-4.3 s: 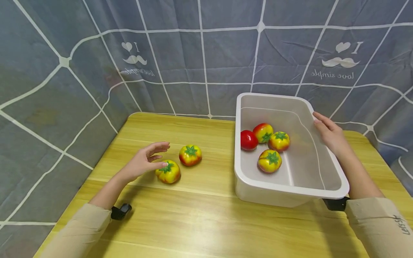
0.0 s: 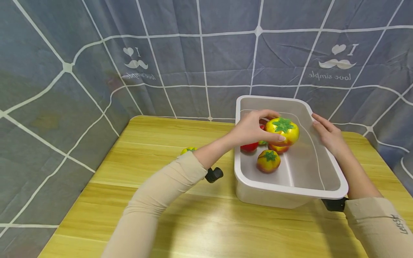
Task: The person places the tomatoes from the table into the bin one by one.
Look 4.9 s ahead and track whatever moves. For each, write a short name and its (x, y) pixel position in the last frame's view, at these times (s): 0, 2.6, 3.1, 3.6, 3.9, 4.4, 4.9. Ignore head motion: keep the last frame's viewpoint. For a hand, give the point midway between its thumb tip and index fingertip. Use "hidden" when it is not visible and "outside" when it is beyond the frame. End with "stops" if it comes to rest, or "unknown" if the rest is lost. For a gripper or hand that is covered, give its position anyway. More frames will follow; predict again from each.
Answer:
yellow-red tomato: (282, 132) (313, 149) (257, 172) stops
left hand: (280, 128) (321, 132) (318, 122) (273, 102) (233, 101) (188, 122) (180, 143)

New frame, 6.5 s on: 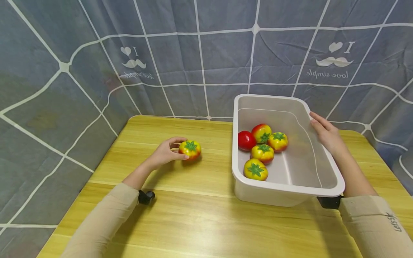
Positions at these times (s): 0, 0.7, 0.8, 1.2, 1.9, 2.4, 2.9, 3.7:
yellow-red tomato: (190, 150) (195, 136) (197, 134) (208, 126) (239, 124) (267, 131) (286, 141) (299, 152)
left hand: (186, 148) (191, 134) (192, 132) (203, 123) (234, 120) (263, 127) (282, 137) (296, 148)

